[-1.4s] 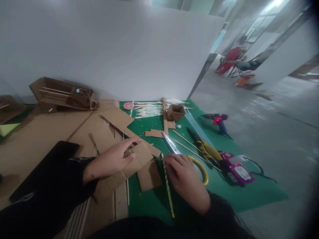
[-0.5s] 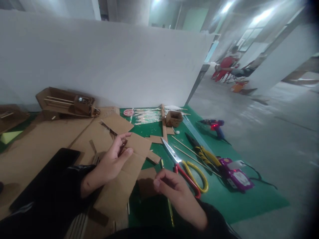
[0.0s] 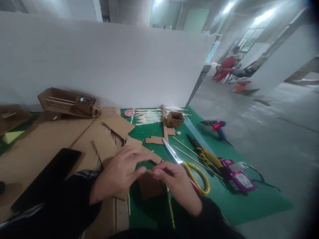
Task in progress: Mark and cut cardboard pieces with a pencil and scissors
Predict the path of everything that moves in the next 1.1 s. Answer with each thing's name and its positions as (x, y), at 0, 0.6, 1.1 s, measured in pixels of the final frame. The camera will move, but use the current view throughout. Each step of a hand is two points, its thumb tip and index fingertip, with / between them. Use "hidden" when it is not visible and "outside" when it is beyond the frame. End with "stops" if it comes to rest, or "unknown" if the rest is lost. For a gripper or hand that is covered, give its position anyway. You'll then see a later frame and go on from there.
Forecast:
left hand: (143, 165)/(150, 158) (135, 157)/(135, 161) unknown
right hand: (152, 170)/(152, 174) (152, 173)/(151, 177) (182, 170)/(183, 165)

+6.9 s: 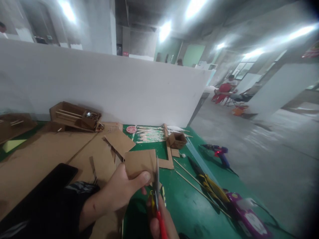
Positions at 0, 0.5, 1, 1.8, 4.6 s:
small square cardboard piece: (141, 166) (143, 168) (143, 168) (143, 170) (145, 186)
scissors with red and yellow handles: hidden (158, 199) (158, 198) (159, 197) (178, 192)
left hand: (150, 171)/(146, 178) (152, 177)/(149, 182) (152, 175)/(148, 182) (151, 178)/(148, 184) (149, 196)/(150, 175)

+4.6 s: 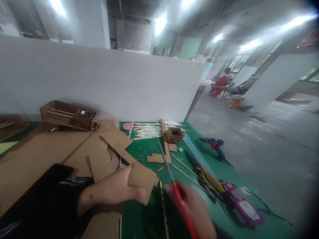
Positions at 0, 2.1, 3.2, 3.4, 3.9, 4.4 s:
long wide cardboard strip: (109, 211) (109, 211) (109, 211) (109, 211) (109, 211) (115, 198)
small square cardboard piece: (143, 182) (143, 190) stops
scissors with red and yellow handles: (174, 186) (181, 181) stops
left hand: (145, 191)/(146, 171) (98, 116)/(94, 115) (93, 114)/(88, 116) (93, 119)/(86, 120) (121, 156)/(121, 150) (122, 161)/(126, 158)
right hand: (166, 184)/(171, 197) (178, 182)/(183, 188) (182, 182)/(187, 185) (182, 182)/(187, 184) (181, 183)/(186, 180) (183, 181)/(182, 183)

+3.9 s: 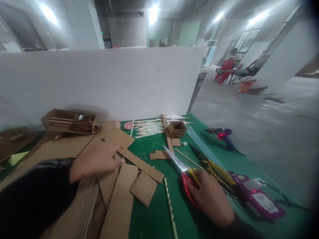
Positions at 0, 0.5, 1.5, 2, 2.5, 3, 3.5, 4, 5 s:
long wide cardboard strip: (120, 202) (119, 198) (179, 196) (174, 192) (170, 185) (173, 182) (163, 196) (151, 199) (146, 198)
small square cardboard piece: (144, 189) (144, 189) (137, 197) (138, 197) (138, 198) (136, 213) (139, 158) (145, 154) (146, 153)
left hand: (122, 157)/(121, 150) (122, 161)/(127, 158) (145, 216)/(141, 178) (148, 212)/(150, 187) (147, 209)/(148, 188) (141, 203)/(147, 180) (133, 147)/(131, 146) (148, 164)/(143, 149) (146, 170)/(143, 152)
right hand: (187, 179)/(192, 175) (187, 177)/(187, 178) (197, 192)/(204, 175) (191, 193)/(195, 171) (167, 196)/(159, 168) (161, 196)/(152, 172) (155, 167)/(156, 152) (142, 175)/(145, 158) (151, 167)/(145, 159)

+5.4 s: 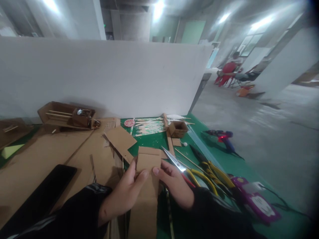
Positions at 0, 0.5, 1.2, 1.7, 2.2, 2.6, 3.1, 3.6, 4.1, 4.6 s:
long wide cardboard strip: (146, 198) (146, 198) (144, 201) (140, 202) (137, 206) (138, 204) stops
small square cardboard piece: (149, 152) (150, 152) (146, 156) (144, 156) (146, 159) (144, 157) (143, 157) (144, 157) stops
yellow patterned pencil: (169, 208) (169, 208) (169, 208) (171, 210) (202, 186) (199, 200) (194, 196) (193, 197) (192, 195) (192, 194)
left hand: (148, 169)/(146, 151) (148, 167)/(147, 151) (140, 160)/(141, 155) (138, 158)/(139, 154) (143, 161)/(144, 156) (140, 160)/(141, 157) (140, 160)/(141, 158) (141, 160)/(142, 157) (141, 161)/(142, 156) (143, 162)/(144, 156)
right hand: (154, 168)/(147, 159) (154, 167)/(147, 160) (148, 173)/(143, 169) (165, 183)/(164, 177) (184, 166)/(177, 163) (166, 170)/(156, 182) (162, 169)/(156, 181) (161, 169)/(155, 180) (163, 167)/(157, 178) (163, 164)/(158, 174)

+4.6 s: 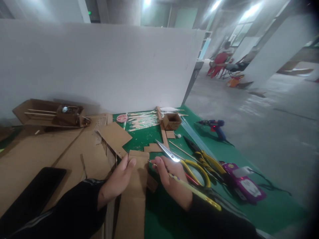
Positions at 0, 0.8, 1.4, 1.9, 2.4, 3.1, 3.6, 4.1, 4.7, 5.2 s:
long wide cardboard strip: (133, 198) (132, 198) (133, 199) (135, 198) (138, 198) (165, 210) (162, 218) (162, 226) (160, 210) (161, 211)
small square cardboard piece: (139, 153) (139, 154) (139, 154) (137, 151) (140, 151) (134, 195) (130, 210) (142, 198) hidden hidden
yellow patterned pencil: (184, 185) (186, 184) (186, 184) (198, 190) (180, 185) (186, 203) (173, 222) (175, 231) (171, 223) (171, 222)
right hand: (156, 158)/(152, 168) (157, 158)/(152, 168) (156, 161)/(151, 174) (166, 156)/(157, 165) (149, 174)/(148, 167) (164, 191)/(155, 177) (165, 229)/(158, 203) outside/(162, 214) (161, 225)/(153, 202) (161, 222)/(155, 202)

